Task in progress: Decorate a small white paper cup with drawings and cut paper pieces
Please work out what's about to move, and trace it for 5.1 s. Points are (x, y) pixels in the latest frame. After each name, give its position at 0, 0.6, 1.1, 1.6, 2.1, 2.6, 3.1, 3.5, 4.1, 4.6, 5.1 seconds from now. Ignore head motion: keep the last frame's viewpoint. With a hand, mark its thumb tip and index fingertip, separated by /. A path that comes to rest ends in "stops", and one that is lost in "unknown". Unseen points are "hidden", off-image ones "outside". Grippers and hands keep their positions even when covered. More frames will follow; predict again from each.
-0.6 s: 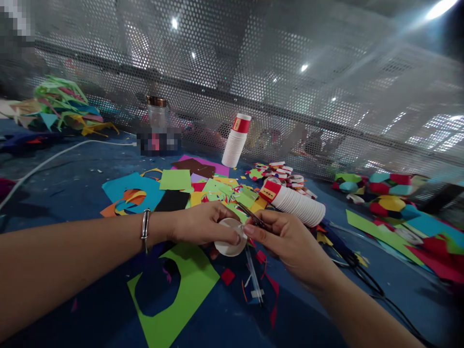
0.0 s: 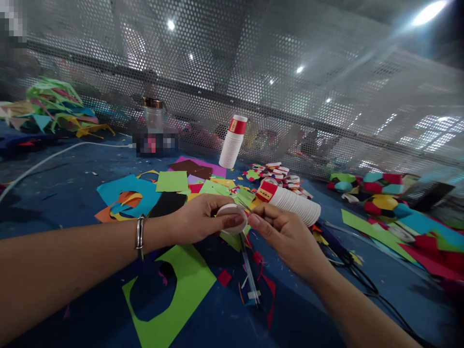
small white paper cup base: (232, 218) (233, 224) (233, 225) (233, 226) (233, 216) (237, 211) (235, 225) (230, 234) (228, 206) (230, 201) (231, 203)
small metal scissors: (250, 213) (247, 216) (247, 216) (251, 214) (254, 208) (258, 208) (254, 214) (262, 205) (246, 211) stops
left hand: (245, 220)/(234, 227) (246, 227)/(235, 233) (247, 228)/(239, 235) (246, 229)/(239, 236) (244, 215)/(231, 208) (247, 220)/(240, 210) (239, 199)/(247, 234) (223, 243)/(241, 216) (228, 225)/(238, 198) (234, 218)/(240, 193) (234, 218)/(244, 194)
right hand: (246, 216)/(245, 225) (246, 222)/(252, 235) (247, 220)/(254, 236) (251, 213)/(264, 238) (247, 213)/(248, 222) (246, 221)/(246, 216) (247, 230)/(246, 228) (253, 213)/(251, 217) (249, 212)/(248, 227) (246, 215)/(252, 235) (245, 218)/(255, 239)

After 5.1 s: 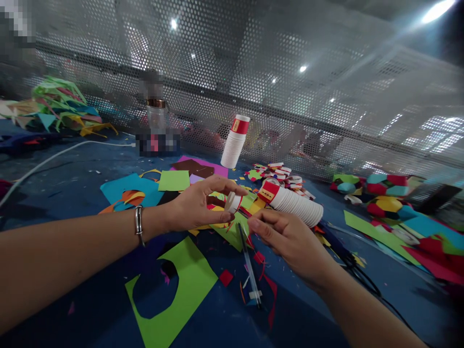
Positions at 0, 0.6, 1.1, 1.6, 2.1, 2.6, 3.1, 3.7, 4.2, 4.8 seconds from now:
small white paper cup base: (233, 203) (232, 198) (235, 202) (235, 201) (235, 202) (234, 201) (232, 227) (231, 238) (234, 223) (234, 220)
small metal scissors: (248, 214) (247, 211) (248, 212) (248, 212) (249, 211) (250, 209) (257, 213) (256, 216) (259, 208) (249, 213)
left hand: (236, 218)/(246, 194) (231, 212)/(241, 188) (229, 217)/(246, 195) (230, 216)/(245, 192) (232, 216)/(246, 193) (232, 216)/(246, 191) (241, 237)/(240, 235) (244, 248)/(239, 247) (249, 228)/(234, 235) (248, 225)/(232, 231)
right hand: (247, 218)/(257, 238) (251, 212)/(259, 235) (252, 213)/(262, 234) (252, 211)/(256, 233) (253, 210)/(256, 232) (257, 208)/(261, 232) (245, 222)/(248, 223) (242, 230)/(245, 232) (251, 214)/(250, 223) (250, 219)/(252, 229)

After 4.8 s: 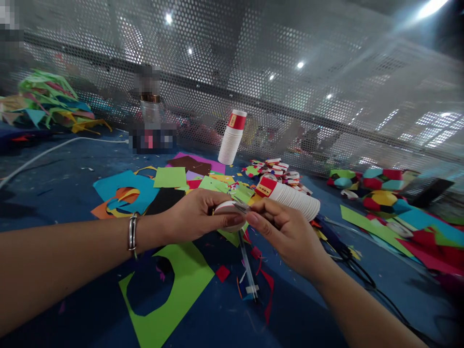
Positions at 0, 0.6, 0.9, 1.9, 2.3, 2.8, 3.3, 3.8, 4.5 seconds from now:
small white paper cup base: (230, 216) (232, 220) (230, 218) (222, 225) (211, 230) stops
small metal scissors: (245, 208) (244, 211) (244, 209) (246, 206) (253, 219) (252, 220) stops
black paper piece: (165, 199) (165, 199) (165, 199) (165, 199) (165, 199) (165, 199) (165, 199) (165, 199) (154, 209)
left hand: (244, 220)/(228, 227) (245, 226)/(231, 232) (244, 222)/(234, 229) (231, 217)/(231, 215) (219, 211)/(213, 212) (185, 176)/(187, 175) (201, 197)/(198, 194) (195, 175)/(193, 177) (161, 197)/(165, 187)
right hand: (246, 214)/(248, 224) (244, 218)/(254, 233) (247, 212)/(255, 232) (248, 210)/(257, 224) (248, 221)/(254, 225) (249, 223)/(256, 227) stops

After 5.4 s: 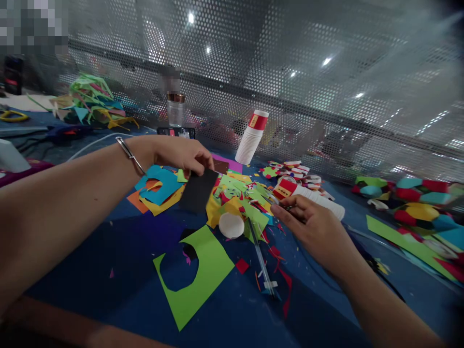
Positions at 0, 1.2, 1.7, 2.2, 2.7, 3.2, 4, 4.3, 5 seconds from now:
dark purple paper sheet: (160, 230) (160, 230) (160, 230) (244, 183) (260, 189) (262, 188) (261, 191) (262, 191) (260, 198)
black paper piece: (198, 190) hidden (186, 181) stops
right hand: (270, 207)/(276, 209) (272, 210)/(280, 214) (273, 210)/(281, 213) (272, 207)/(277, 212) (274, 203)/(274, 213) (281, 201)/(280, 209) (282, 204)/(288, 219) (281, 204)/(287, 220) (275, 205)/(280, 219)

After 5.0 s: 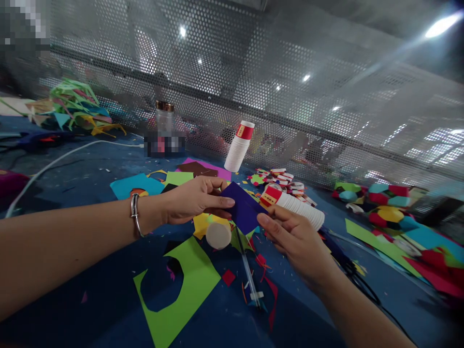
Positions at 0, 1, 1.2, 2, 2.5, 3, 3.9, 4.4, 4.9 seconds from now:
small metal scissors: (260, 207) (264, 211) (264, 212) (265, 216) (266, 216) (265, 216) (267, 216) (257, 230) (258, 234)
dark purple paper sheet: (243, 208) (246, 214) (248, 218) (252, 227) (253, 229) (253, 233) (203, 259) (159, 225) (159, 225)
dark purple paper strip: hidden hidden hidden hidden hidden hidden (253, 208) (239, 225) (240, 231)
left hand: (246, 205)/(242, 200) (248, 212)/(245, 208) (248, 216)/(247, 211) (257, 217)/(249, 221) (260, 217)/(250, 222) (258, 221)/(246, 226) (215, 244)/(215, 242) (224, 218)/(226, 205) (240, 234)/(238, 232)
right hand: (258, 213)/(264, 227) (257, 214)/(260, 227) (256, 216)/(256, 226) (253, 216)/(252, 223) (253, 216)/(251, 223) (251, 217)/(249, 224) (253, 215)/(259, 229) (239, 229)/(245, 241) (238, 238)/(242, 243)

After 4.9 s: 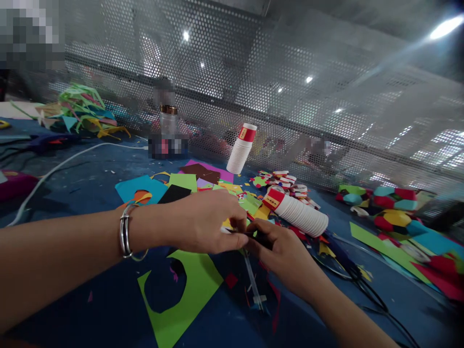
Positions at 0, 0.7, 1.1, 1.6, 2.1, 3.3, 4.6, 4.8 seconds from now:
small metal scissors: (261, 237) (262, 206) (272, 211) (273, 208) (261, 207) (260, 209) (266, 214) (267, 212)
dark purple paper strip: (243, 233) (242, 199) (243, 233) (242, 240) (249, 230) (249, 215) (243, 217) (239, 208)
left hand: (243, 237)/(240, 235) (233, 208)/(230, 205) (250, 237)/(246, 231) (256, 242)/(245, 235) (265, 220)/(245, 230) (247, 220)/(242, 221) (252, 224)/(248, 224) (250, 215)/(248, 215)
right hand: (241, 240)/(245, 245) (259, 213)/(263, 222) (257, 215)/(260, 222) (261, 212)/(267, 227) (267, 206)/(261, 230) (263, 209)/(267, 235) (256, 217)/(260, 228) (256, 218)/(259, 227)

